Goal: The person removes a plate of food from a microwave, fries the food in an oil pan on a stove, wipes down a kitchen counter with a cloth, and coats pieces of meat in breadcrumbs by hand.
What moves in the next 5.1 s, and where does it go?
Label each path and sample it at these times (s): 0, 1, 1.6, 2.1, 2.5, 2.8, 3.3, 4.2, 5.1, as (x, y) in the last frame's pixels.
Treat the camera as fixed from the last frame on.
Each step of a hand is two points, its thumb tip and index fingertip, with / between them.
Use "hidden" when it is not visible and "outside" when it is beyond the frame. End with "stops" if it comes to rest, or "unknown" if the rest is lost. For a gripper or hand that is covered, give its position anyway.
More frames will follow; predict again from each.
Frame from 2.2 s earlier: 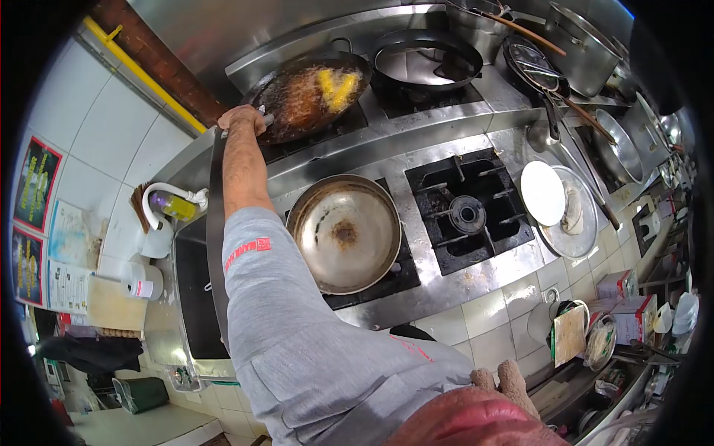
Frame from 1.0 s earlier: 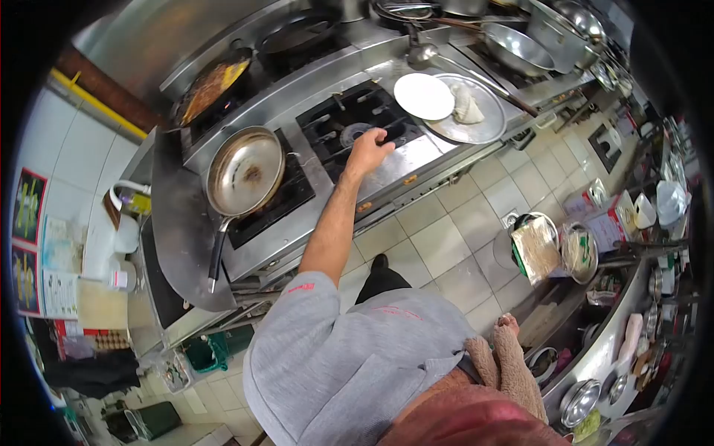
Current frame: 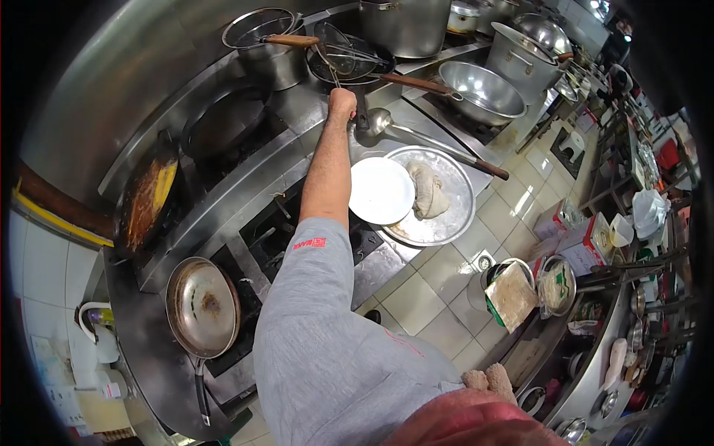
long-handled wire mesh strainer: (331, 51) (328, 96) outside outside outside outside (97, 251) (152, 186) (124, 216)
left hand: (350, 100)/(353, 101) (334, 218)/(338, 215) outside outside outside outside (132, 351)/(134, 348) (147, 245)/(150, 247) (111, 315)/(112, 311)
right hand: (488, 369)/(486, 371) (485, 333)/(486, 335) (407, 355)/(409, 356) (350, 401)/(350, 400) (365, 405)/(365, 407) (391, 391)/(392, 392) (425, 364)/(427, 368) (416, 352)/(412, 356) (420, 366)/(420, 367)

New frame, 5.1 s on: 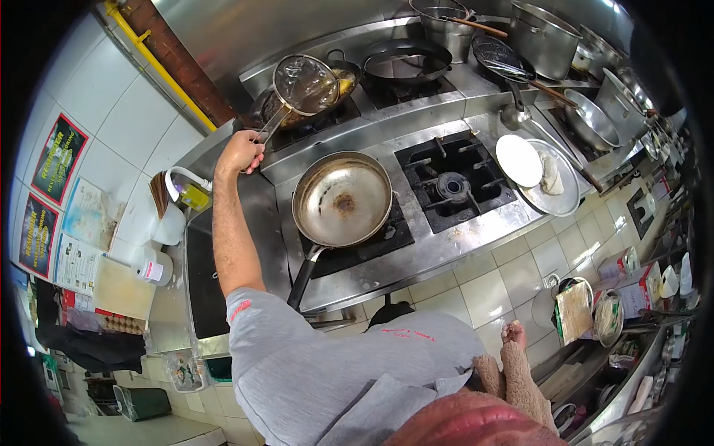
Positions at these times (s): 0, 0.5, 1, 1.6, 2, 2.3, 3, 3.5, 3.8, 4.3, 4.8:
long-handled wire mesh strainer: (305, 85) (312, 78) (321, 74) (325, 80) (327, 82) (325, 84) (330, 85) (325, 86) stops
left hand: (263, 146)/(264, 144) (296, 135)/(295, 136) (318, 109)/(319, 111) (322, 115)/(323, 117) (327, 114)/(325, 117) (332, 122)/(319, 114) (315, 123)/(313, 121) (326, 127)/(311, 117) (324, 120)/(306, 110) (317, 118)/(310, 121) (304, 119)/(304, 115)

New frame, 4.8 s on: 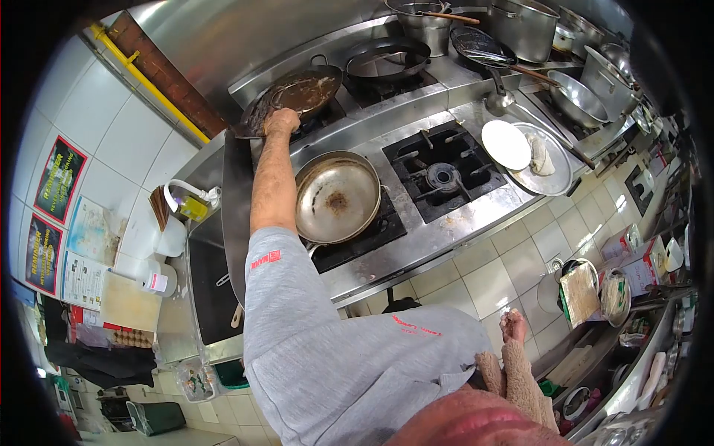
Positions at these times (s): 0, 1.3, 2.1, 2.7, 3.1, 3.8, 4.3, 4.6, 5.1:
left hand: (290, 123)/(289, 119) (533, 287)/(546, 264) outside outside outside outside outside outside outside
right hand: (511, 313)/(512, 313) (514, 408)/(515, 409) outside outside (227, 433)/(228, 433) (182, 410)/(183, 410) (172, 394)/(173, 393) (168, 399)/(169, 399) (158, 404)/(159, 404)

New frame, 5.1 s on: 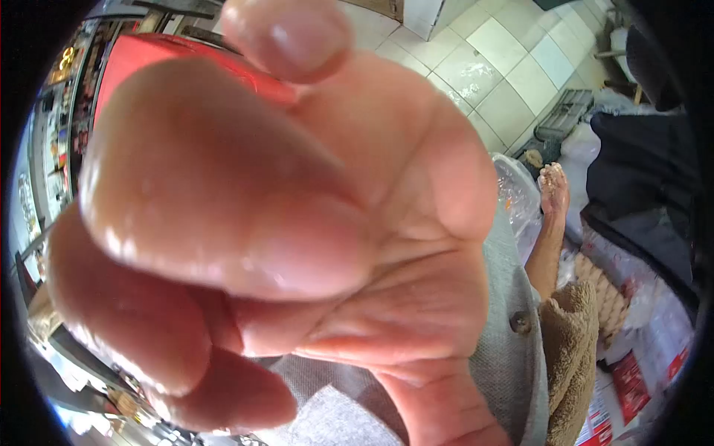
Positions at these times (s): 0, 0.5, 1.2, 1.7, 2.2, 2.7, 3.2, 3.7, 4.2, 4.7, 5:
right hand: (554, 169)/(553, 164) (529, 91)/(527, 89) outside outside outside outside (137, 1)/(138, 2) (112, 51)/(114, 52) (101, 91)/(103, 92) (85, 122)/(85, 123) (84, 138)/(84, 138)

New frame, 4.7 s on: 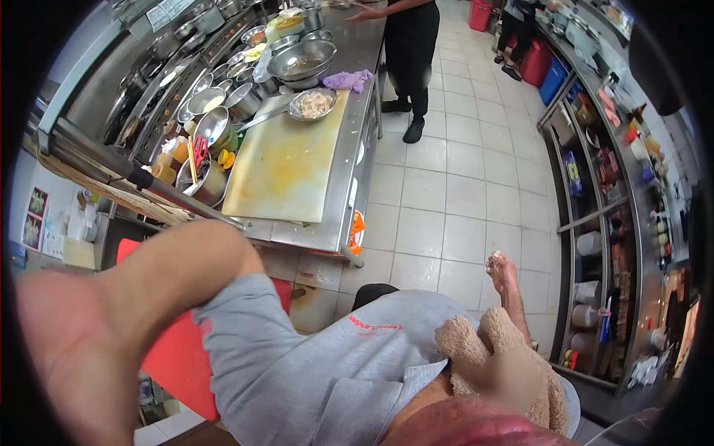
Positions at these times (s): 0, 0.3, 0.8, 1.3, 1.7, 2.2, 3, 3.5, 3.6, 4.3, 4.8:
purple cleaning cloth: (348, 80) (348, 80) (348, 80) (348, 80) (348, 80) (348, 80) (346, 41) (360, 40) (351, 49) (311, 133) (274, 164)
left hand: (122, 287)/(60, 315) (328, 156)/(307, 115) outside outside outside outside (362, 30)/(346, 30) (363, 38)/(355, 35) (356, 46)/(346, 44) (319, 110)/(305, 119) (287, 152)/(276, 152)
right hand: (494, 258)/(494, 255) (495, 220)/(493, 218) (492, 157)/(489, 159) (470, 116)/(470, 117) (476, 90)/(476, 91) (457, 82)/(455, 83) (460, 70)/(458, 71) (443, 61)/(440, 61) (442, 60)/(440, 61) (409, 64)/(405, 66) (327, 95)/(324, 97)

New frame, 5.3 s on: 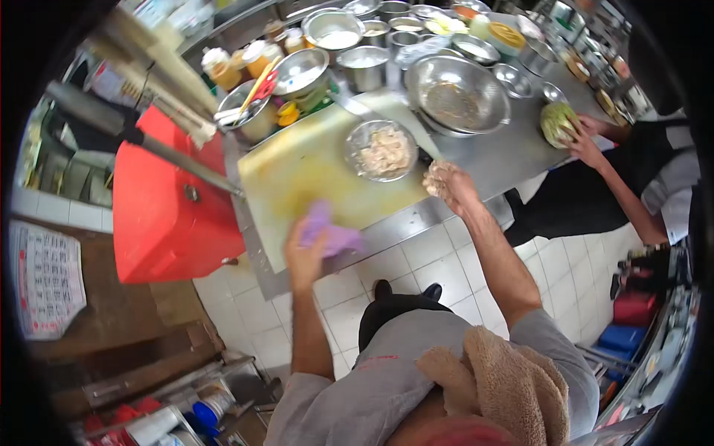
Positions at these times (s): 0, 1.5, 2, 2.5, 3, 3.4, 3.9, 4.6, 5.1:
purple cleaning cloth: (327, 232) (490, 154) stops
left hand: (327, 230)/(318, 218) (449, 267)/(445, 272) (458, 292)/(453, 287) outside unknown
right hand: (435, 170)/(432, 165) (552, 261)/(550, 257) (522, 347)/(522, 347) (507, 353)/(508, 349) (511, 388)/(512, 386) (508, 395)/(510, 396) (505, 397)/(508, 399) (522, 349)/(525, 351) (519, 344)/(520, 347)

